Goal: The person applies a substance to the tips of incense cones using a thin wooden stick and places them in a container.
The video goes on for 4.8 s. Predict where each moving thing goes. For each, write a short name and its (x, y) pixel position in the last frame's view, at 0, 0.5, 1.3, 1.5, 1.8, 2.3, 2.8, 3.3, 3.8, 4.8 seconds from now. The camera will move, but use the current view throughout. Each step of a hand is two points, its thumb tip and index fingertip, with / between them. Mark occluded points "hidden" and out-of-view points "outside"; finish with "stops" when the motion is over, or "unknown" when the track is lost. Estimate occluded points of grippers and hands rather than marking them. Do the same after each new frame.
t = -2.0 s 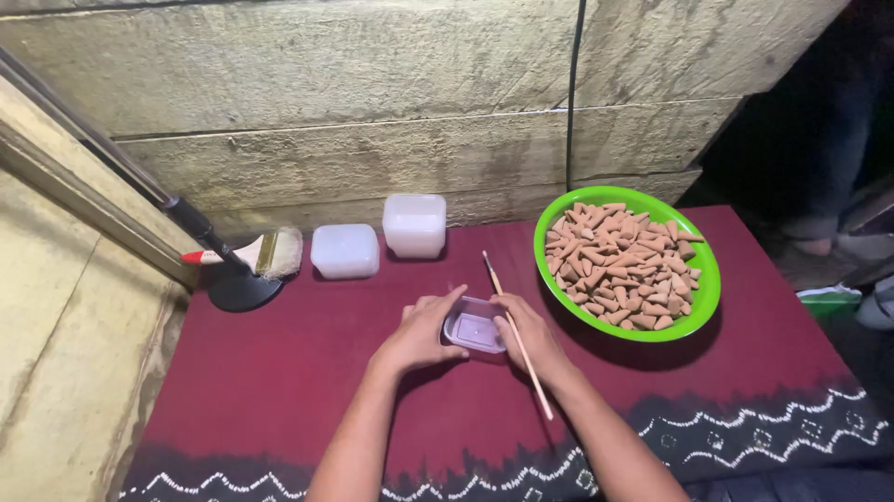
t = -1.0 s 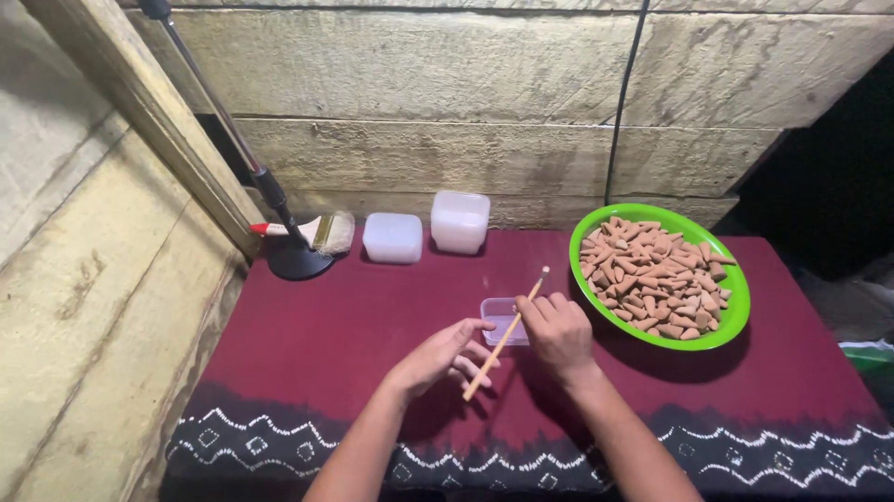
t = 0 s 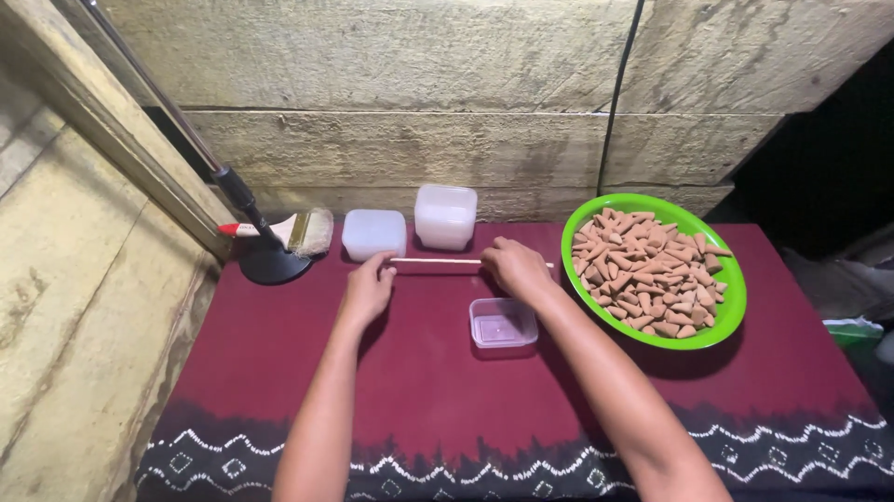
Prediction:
small clear plastic container: (501, 325) (501, 325) (506, 323) (508, 324) (508, 327) (509, 329) (510, 334) (511, 335) (534, 350) (555, 350)
brown incense cone: hidden hidden hidden hidden hidden hidden hidden (652, 258) (686, 282) (714, 273)
left hand: (390, 272)/(396, 255) (440, 265)/(435, 282) (489, 359)/(497, 293) (483, 355)/(498, 296) (482, 357)/(498, 298) (486, 361)/(501, 300) (488, 369)/(502, 306) (489, 370)/(502, 307) (508, 386)/(525, 322) (614, 242)/(607, 217)
right hand: (483, 265)/(486, 265) (549, 277)/(539, 273) (600, 271)/(591, 273) (597, 271)/(588, 273) (595, 271)/(587, 274) (600, 271)/(591, 274) (621, 271)/(626, 251) (653, 264)/(646, 244) (695, 286)/(694, 274) (719, 270)/(722, 269)

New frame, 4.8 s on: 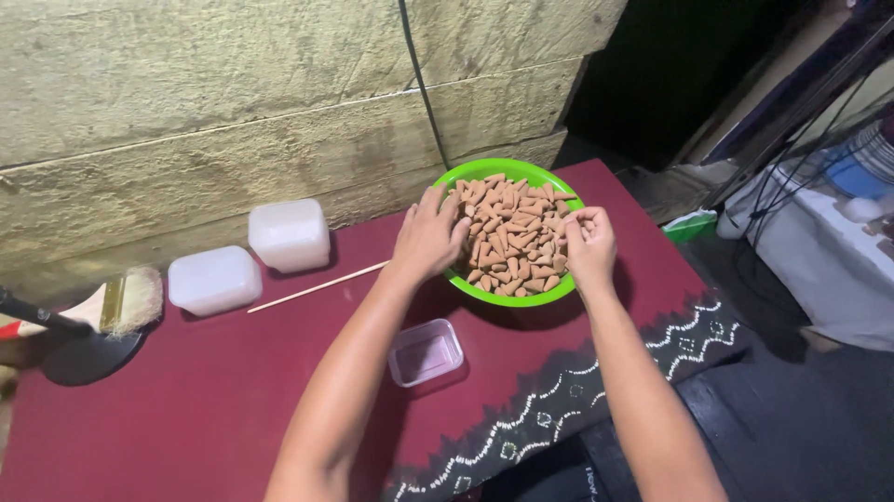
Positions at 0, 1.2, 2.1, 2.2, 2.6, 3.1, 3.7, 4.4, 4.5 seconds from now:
brown incense cone: (567, 223) (580, 227) (579, 227) (578, 228) (573, 226) (555, 222) (547, 224) (532, 237) (529, 238)
brown incense cone: hidden hidden hidden hidden (511, 206) (526, 232) (524, 225) stops
left hand: (468, 221)/(458, 196) (535, 208)/(541, 203) (528, 213)/(530, 201) (531, 207)/(535, 191) (512, 217)/(515, 207) (531, 239)/(530, 232) (523, 234)/(528, 224) stops
right hand: (570, 220)/(572, 218) (586, 221)/(583, 219) (586, 223)/(577, 219) (586, 224)/(577, 219) (579, 224)/(570, 217) (556, 222)/(551, 208) (551, 227)/(554, 205) (523, 252)/(533, 215) (520, 254)/(531, 216)

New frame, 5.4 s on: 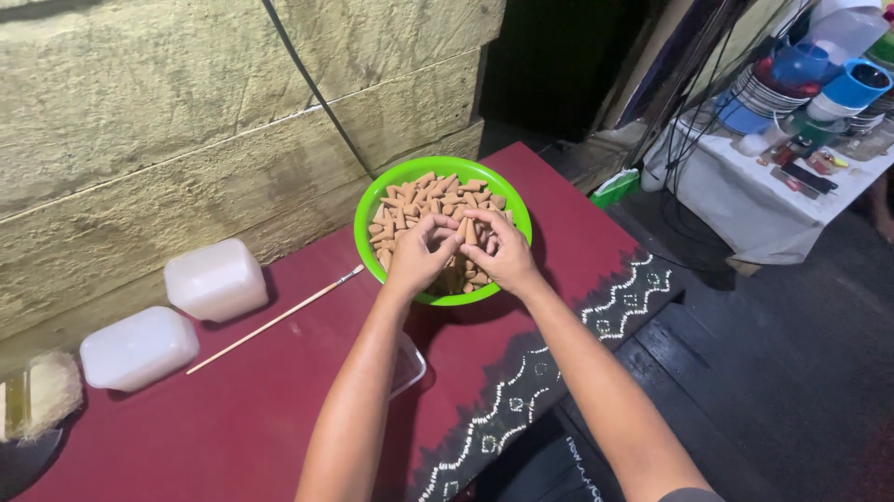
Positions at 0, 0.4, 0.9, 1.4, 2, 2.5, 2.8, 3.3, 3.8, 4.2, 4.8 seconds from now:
brown incense cone: (471, 233) (469, 232) (468, 234) (471, 234) (470, 234) (467, 233) (467, 237) (468, 236) (466, 235) (468, 234) (484, 220)
brown incense cone: (458, 230) (453, 233) (455, 231) (454, 233) (454, 230) (456, 231) (455, 230) (456, 231) (456, 230) (455, 227) (420, 216)
left hand: (460, 238)/(457, 223) (456, 236)/(458, 222) (462, 238)/(456, 222) (455, 231)/(456, 222) (453, 233)/(458, 218) (459, 237)/(458, 227) (459, 237)/(458, 230) (454, 233)/(459, 225) (458, 235)/(457, 226) (457, 235)/(456, 217) (423, 218)/(426, 215)
right hand: (462, 248)/(466, 211) (461, 248)/(466, 212) (461, 249)/(462, 211) (464, 248)/(467, 211) (464, 248)/(466, 211) (459, 249)/(461, 213) (456, 251)/(460, 214) (460, 248)/(462, 214) (462, 251)/(460, 215) (461, 249)/(461, 213) (491, 225)/(488, 207)

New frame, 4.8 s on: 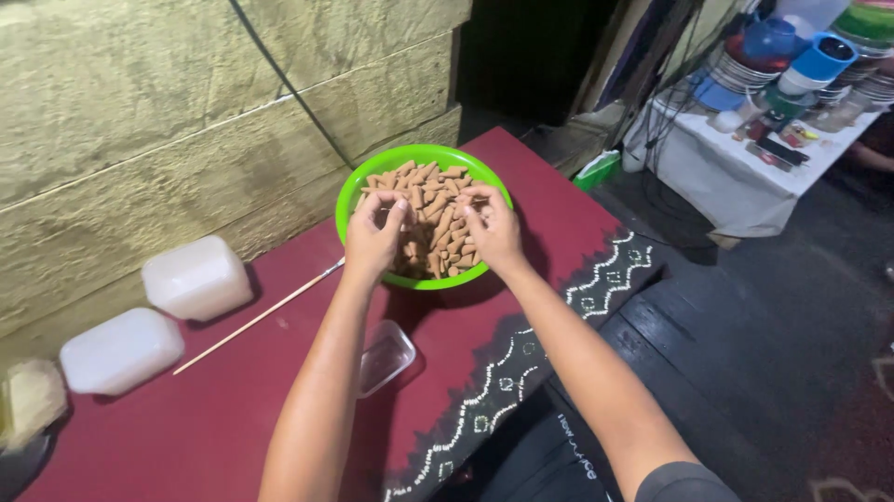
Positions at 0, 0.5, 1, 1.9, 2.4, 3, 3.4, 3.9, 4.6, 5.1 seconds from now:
brown incense cone: (462, 202) (474, 199) (467, 203) (462, 207) (459, 207) (456, 209) (462, 210) (432, 237) (365, 352) (361, 354)
brown incense cone: (398, 201) (332, 274) (318, 340) hidden hidden (352, 373) (343, 366) (334, 371) stops
left hand: (401, 202)/(404, 200) (338, 276)/(341, 271) (323, 341)/(326, 329) (351, 363)/(346, 363) (350, 369)/(346, 367) (349, 369)/(345, 372) (336, 362)/(339, 357) (363, 423)/(339, 327) (362, 402)/(347, 321) (360, 403)/(344, 321)
right hand: (469, 207)/(466, 189) (478, 200)/(480, 181) (467, 204)/(468, 185) (463, 208)/(460, 193) (462, 212)/(460, 196) (456, 214)/(454, 203) (465, 215)/(461, 198) (432, 244)/(426, 226) (366, 355)/(366, 349) (365, 353)/(357, 343)

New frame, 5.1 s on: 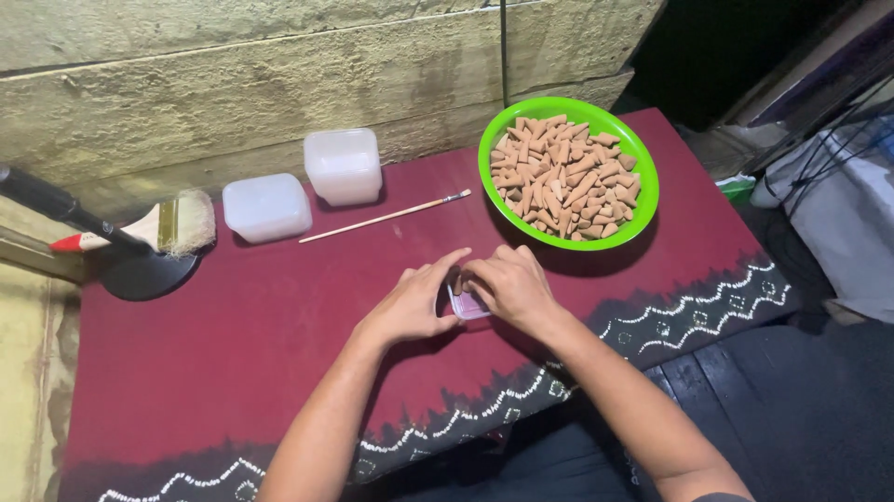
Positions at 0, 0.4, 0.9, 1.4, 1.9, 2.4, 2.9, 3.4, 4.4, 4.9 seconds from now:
left hand: (458, 326)/(468, 246) (460, 329)/(469, 250) (459, 327)/(466, 249) (460, 327)/(468, 250) (458, 326)/(466, 249) (462, 328)/(467, 251) (459, 326)/(466, 251) (460, 327)/(468, 250) (504, 239)/(511, 232) (555, 207)/(555, 200)
right hand: (470, 283)/(466, 272) (474, 284)/(480, 275) (469, 282)/(479, 276) (467, 282)/(472, 276) (476, 280)/(478, 275) (485, 298)/(476, 297) (481, 302)/(471, 304) (478, 303)/(460, 299) (644, 190)/(621, 183) (634, 181)/(620, 158)

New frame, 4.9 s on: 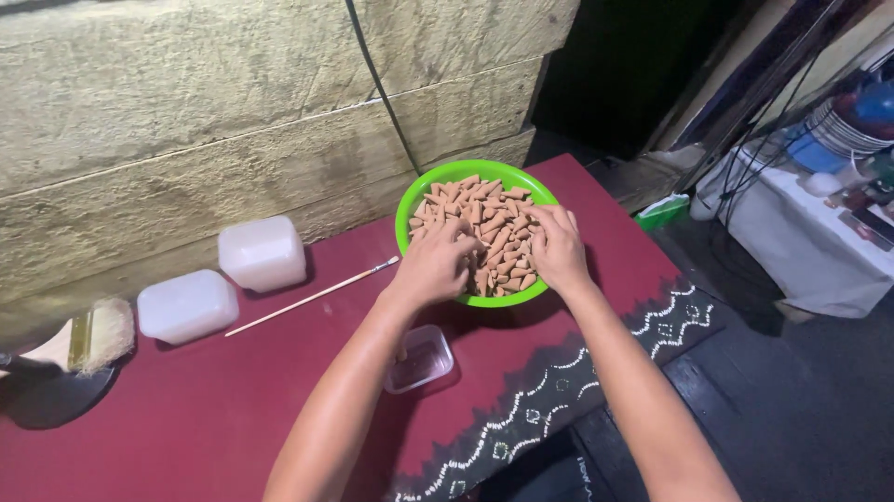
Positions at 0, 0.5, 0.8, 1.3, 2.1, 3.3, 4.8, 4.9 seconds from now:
brown incense cone: hidden hidden hidden hidden (460, 203) (490, 237) (526, 222) (526, 222)
left hand: (468, 266)/(467, 259) (500, 232)/(494, 224) (457, 215)/(453, 185) (488, 215)/(485, 201) (464, 201)/(468, 197) (477, 232)/(484, 219) (422, 198)/(421, 193) (423, 204)/(429, 198)
right hand: (541, 230)/(524, 211) (533, 233)/(526, 217) (544, 220)/(542, 216) (535, 223)/(538, 216) (532, 224)/(534, 216) (488, 250)/(487, 214) (517, 234)/(536, 200) (517, 234)/(536, 199)

